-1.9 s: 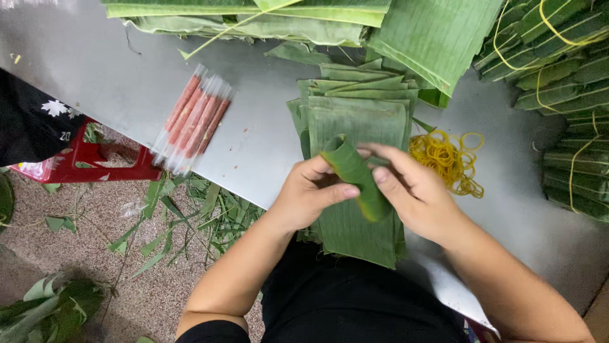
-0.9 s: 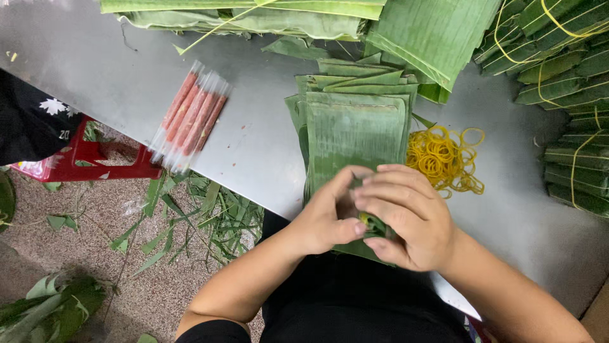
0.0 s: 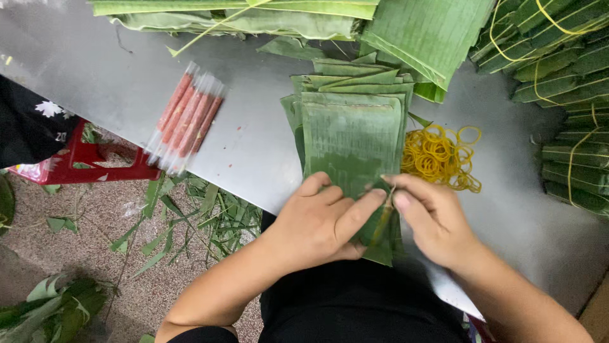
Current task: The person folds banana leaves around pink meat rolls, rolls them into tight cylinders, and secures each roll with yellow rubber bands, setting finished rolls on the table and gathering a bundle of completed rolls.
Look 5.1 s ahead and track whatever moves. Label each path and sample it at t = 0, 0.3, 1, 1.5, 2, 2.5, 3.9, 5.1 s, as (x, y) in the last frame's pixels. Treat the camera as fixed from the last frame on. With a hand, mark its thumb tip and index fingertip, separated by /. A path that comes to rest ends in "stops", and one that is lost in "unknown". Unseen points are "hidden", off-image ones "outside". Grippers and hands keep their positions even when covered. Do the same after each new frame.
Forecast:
banana leaf roll: (380, 221) (392, 207) (373, 218) (381, 227) (350, 173) (342, 209) (263, 141) hidden
yellow rubber band: hidden hidden (466, 133) (408, 172) (341, 172) (344, 211) (269, 139) hidden
left hand: (360, 240)/(383, 190) (358, 232)/(390, 201) (366, 261)/(357, 173) (368, 274)/(375, 176) (349, 218)/(351, 139) (365, 231)/(332, 168) (284, 157)/(253, 116) (286, 133)/(289, 105)
right hand: (398, 203)/(384, 185) (401, 208)/(390, 196) (473, 132)/(480, 130) (423, 160)/(409, 167) (357, 216)/(363, 209) (416, 188)/(375, 165) unknown

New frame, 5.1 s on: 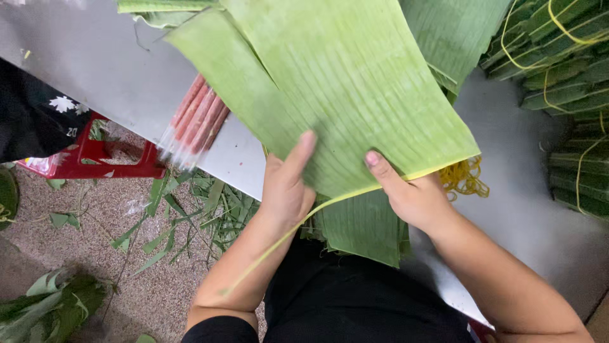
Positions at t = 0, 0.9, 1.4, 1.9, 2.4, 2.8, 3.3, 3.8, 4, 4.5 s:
light green banana leaf: (319, 95) (273, 102) (164, 95) (53, 230) (221, 111) (357, 235) (368, 233) (366, 169) stops
gray-green banana leaf wrapper: hidden (388, 158) (388, 158) (388, 158) (350, 165) stops
torn banana leaf strip: hidden hidden (321, 114) (242, 232) hidden hidden hidden hidden hidden hidden
pink meat roll in plastic: hidden hidden hidden hidden hidden hidden (215, 115) (219, 105) (214, 102) (355, 203)
left hand: (295, 134)/(299, 107) (313, 146)/(321, 127) (203, 141)/(228, 123) outside/(13, 210) (261, 167)/(269, 155) (333, 180)/(353, 177) (366, 245)/(364, 232) (225, 116)/(210, 103) (231, 120)/(221, 112) (320, 195)/(334, 202)
right hand: (377, 156)/(373, 154) (376, 176)/(371, 170) (415, 155)/(403, 174) (317, 262)/(322, 221) (349, 255)/(338, 197) (359, 264)/(341, 226) (370, 211)/(389, 203) (368, 221)/(347, 201) (359, 226)/(342, 200) (394, 204)/(395, 218)

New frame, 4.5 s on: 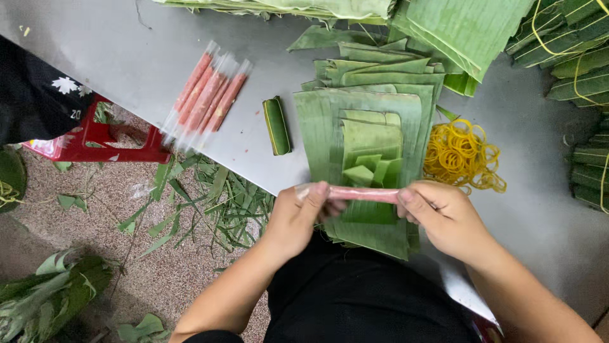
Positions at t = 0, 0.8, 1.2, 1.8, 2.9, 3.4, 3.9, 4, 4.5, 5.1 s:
light green banana leaf: (371, 164) (370, 155) (370, 146) (366, 174) hidden hidden hidden hidden hidden hidden
gray-green banana leaf wrapper: (359, 160) (359, 160) (359, 160) (359, 160) (365, 157) (368, 123) (360, 186) (349, 176) (384, 200) (382, 221)
left hand: (326, 185)/(340, 193) (353, 189)/(359, 174) (354, 172)/(359, 155) (348, 221)/(364, 207) (363, 176)/(358, 158) (363, 143)/(363, 103) (374, 207)/(380, 169) (366, 187)/(362, 157) (366, 245)/(369, 156) (367, 223)/(390, 198)
right hand: (401, 196)/(401, 210) (378, 197)/(379, 181) (379, 180)/(375, 161) (380, 224)/(375, 185) (376, 176)/(378, 153) (381, 141)/(384, 112) (383, 178)/(363, 143) (371, 196)/(370, 151) (383, 235)/(382, 183) (380, 228)/(378, 211)

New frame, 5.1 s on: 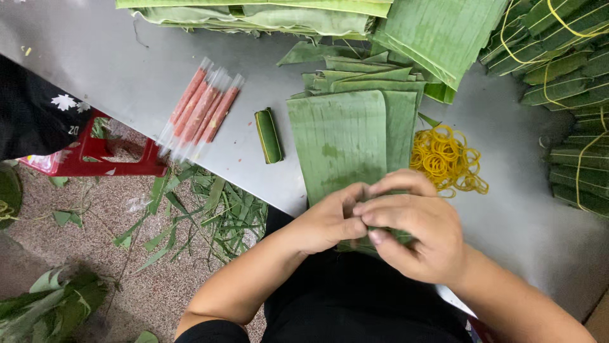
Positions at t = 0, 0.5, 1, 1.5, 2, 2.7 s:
gray-green banana leaf wrapper: (373, 224) (376, 225) (381, 219) (382, 210) (348, 182) (364, 226)
yellow rubber band: hidden hidden hidden (401, 191) (353, 196) (383, 191)
left hand: (361, 227)/(383, 203) (357, 259)/(378, 196) (381, 257)/(375, 186) (376, 262)/(377, 167) (361, 225)/(337, 144) (379, 247)/(345, 193)
right hand: (372, 232)/(370, 215) (390, 198)/(379, 185) (418, 177)/(413, 168) (411, 199)/(412, 187) (381, 242)/(384, 241) (381, 206)/(370, 167)

